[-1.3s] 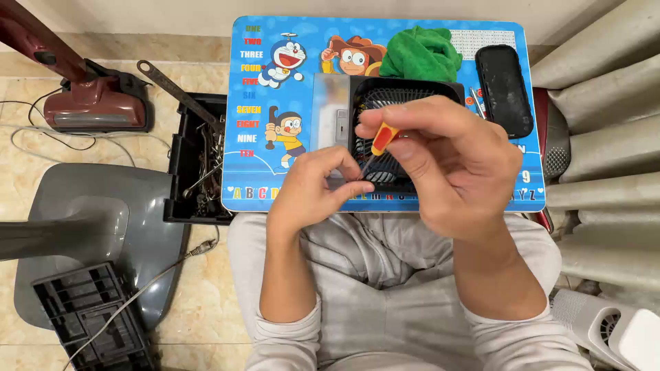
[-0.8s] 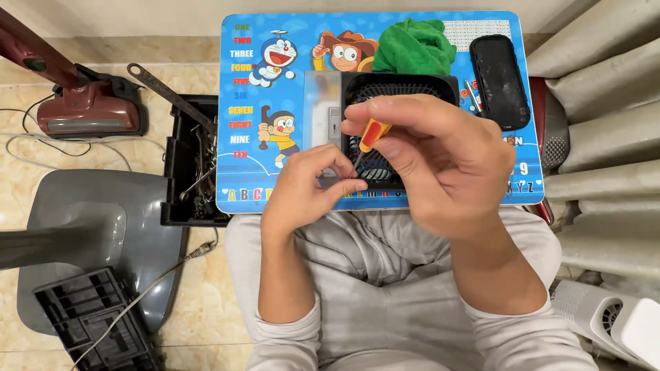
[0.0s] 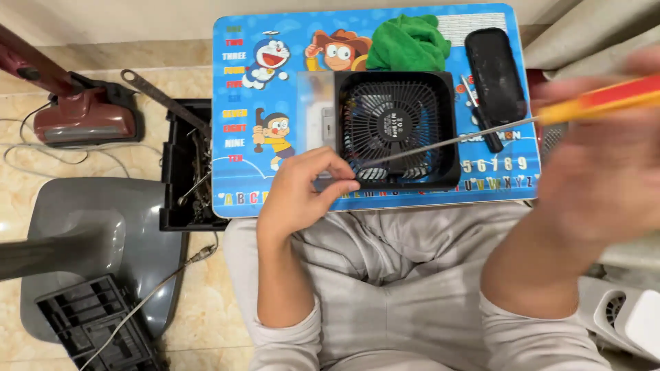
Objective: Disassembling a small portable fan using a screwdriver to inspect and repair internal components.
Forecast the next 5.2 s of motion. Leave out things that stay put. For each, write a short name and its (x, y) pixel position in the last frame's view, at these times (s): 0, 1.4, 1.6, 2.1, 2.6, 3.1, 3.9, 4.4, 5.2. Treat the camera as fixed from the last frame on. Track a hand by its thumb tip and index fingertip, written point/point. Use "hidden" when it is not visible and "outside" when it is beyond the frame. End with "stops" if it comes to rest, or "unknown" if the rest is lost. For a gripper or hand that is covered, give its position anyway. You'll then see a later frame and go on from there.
long screwdriver with orange and red handle: (531, 121) (486, 122) (482, 119) (478, 123) (486, 118) (484, 118) (497, 121) stops
black portable fan with clear water tank: (379, 129) (364, 133) (360, 133) (314, 130) (271, 58) (277, 62) (332, 95) (334, 99) (225, 61)
left hand: (355, 189)/(347, 179) (292, 158)/(262, 140) (304, 164)/(283, 149) (257, 154)/(267, 172) (283, 64)/(263, 99) (288, 87)/(188, 60) (324, 148)/(318, 132) (336, 157)/(325, 138) (265, 122)/(208, 104)
right hand: (611, 117)/(615, 84) (493, 153)/(492, 153) (490, 150)/(493, 152) (484, 152)/(487, 149) (479, 150)/(483, 147) (477, 149)/(482, 146) (431, 151)/(433, 147) (430, 152)/(433, 148) (446, 159)/(452, 137)

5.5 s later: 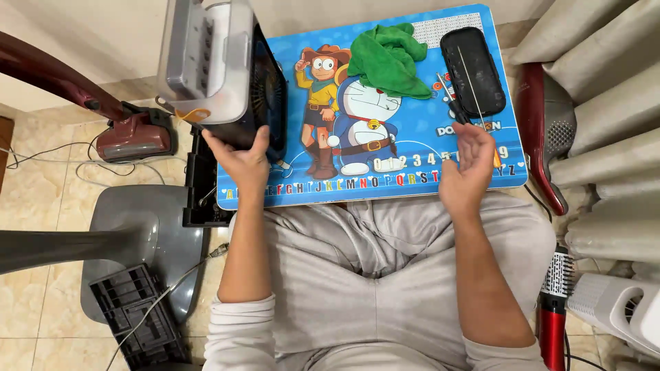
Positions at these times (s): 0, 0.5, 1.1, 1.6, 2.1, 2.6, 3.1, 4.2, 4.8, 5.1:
left hand: (264, 132)/(215, 121) (287, 154)/(253, 161) (400, 131)/(388, 114) (386, 120)/(391, 109) (357, 123)/(366, 109) (392, 147)/(404, 118) (398, 143)/(401, 142) (414, 143)/(426, 139) (309, 91)/(300, 95) (303, 86)/(299, 91)
right hand: (450, 169)/(466, 127) (452, 164)/(466, 130) (463, 172)/(482, 128) (493, 160)/(510, 148) (449, 168)/(456, 151) (449, 163)/(452, 153) (428, 161)/(431, 147) (428, 155)/(430, 152) stops

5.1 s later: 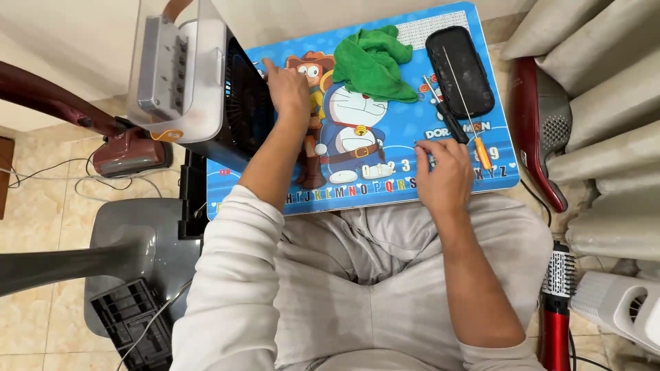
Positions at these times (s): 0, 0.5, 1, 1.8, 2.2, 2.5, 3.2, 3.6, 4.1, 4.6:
black portable fan with clear water tank: (208, 93) (208, 93) (208, 93) (208, 93) (208, 93) (208, 93) (197, 87) (192, 86) (192, 92) (192, 92)
left hand: (289, 84)/(286, 89) (300, 89)/(296, 88) (282, 84)/(280, 85) (293, 101)/(288, 99) (283, 96)/(283, 96) (285, 101)/(286, 102) (275, 98)/(276, 88) (272, 98)/(273, 95) (315, 106)/(321, 104) (299, 102)/(301, 91)

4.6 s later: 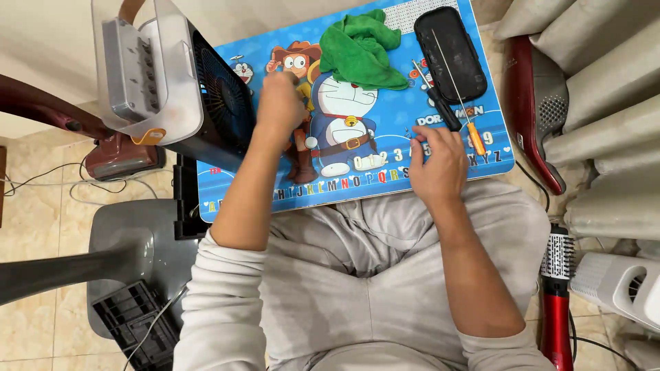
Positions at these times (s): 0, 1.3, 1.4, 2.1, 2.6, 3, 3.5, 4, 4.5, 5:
black portable fan with clear water tank: (183, 91) (194, 78) (235, 71) (274, 100) (274, 113) (266, 100) (265, 155) (196, 135) (189, 132) (239, 183)
green cloth: (361, 49) (361, 49) (361, 49) (361, 49) (361, 49) (361, 49) (361, 49) (344, 30) (363, 13) (344, 78)
left hand: (294, 98)/(295, 86) (256, 131)/(209, 123) (269, 135)/(231, 119) (292, 161)/(282, 145) (286, 168)/(278, 159) (283, 180)/(270, 166) (271, 236)/(255, 199) (215, 199)/(196, 174) (210, 203)/(197, 177) (161, 246)/(182, 212)
right hand: (413, 142)/(413, 130) (412, 137)/(423, 113) (411, 135)/(422, 112) (408, 134)/(416, 113) (409, 133)/(416, 114) (411, 134)/(419, 117) (370, 176)/(372, 164) (362, 44)/(360, 20) (395, 12)/outside (333, 203)/(327, 152)

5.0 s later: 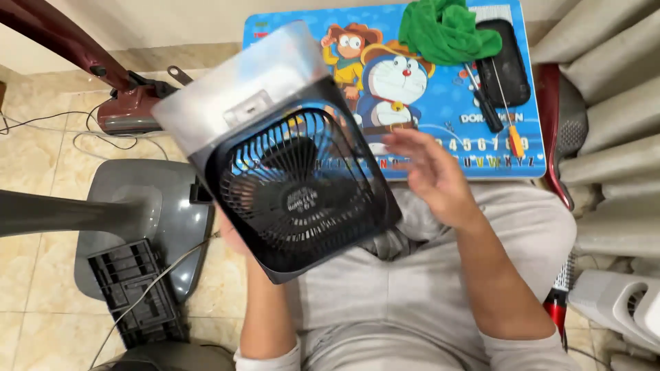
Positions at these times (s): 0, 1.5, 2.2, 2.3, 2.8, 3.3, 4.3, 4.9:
black portable fan with clear water tank: (280, 160) (376, 212) (391, 235) (386, 239) (370, 245) (375, 236) (318, 240) (304, 231)
left hand: (207, 207)/(229, 177) (288, 239)/(314, 201) (389, 254)/(390, 225) (391, 245)/(389, 267) (378, 302)/(374, 276) (381, 282)/(368, 286) (297, 265)/(304, 268) (259, 265)/(281, 268)
right hand: (405, 173)/(395, 129) (464, 238)/(459, 172) (396, 262)/(417, 244) (395, 266)/(411, 258) (384, 308)/(395, 276) (387, 289)/(397, 261) (494, 249)/(489, 232) (461, 270)/(439, 248)

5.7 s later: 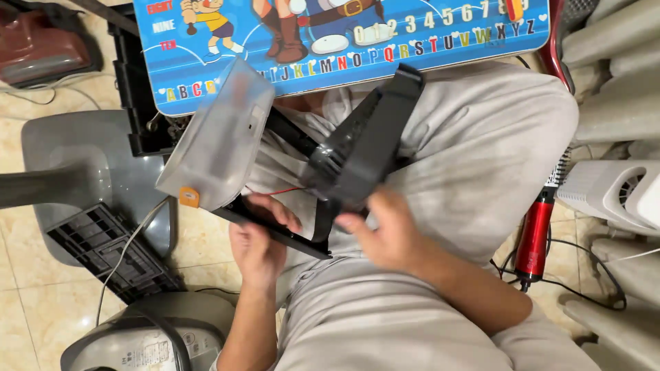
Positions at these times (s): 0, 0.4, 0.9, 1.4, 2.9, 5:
black portable fan with clear water tank: (253, 165) (252, 162) (240, 170) (225, 176) (217, 186) (233, 203)
black square fan housing frame: (376, 139) (336, 152) (311, 168) (299, 186) (274, 215) (279, 256)
black oval base plate: (354, 205) (354, 205) (354, 205) (378, 155) (358, 187) (358, 187)
left hand: (244, 224)/(269, 205) (285, 252)/(274, 229) (262, 252)/(246, 247) (237, 270)/(226, 252) (199, 275)/(214, 247) (235, 251)/(262, 220)
right hand: (335, 220)/(346, 206) (291, 233)/(309, 228) (405, 126)/(399, 120) (381, 141)/(383, 142) (374, 134)/(376, 132) (369, 115)/(365, 109)

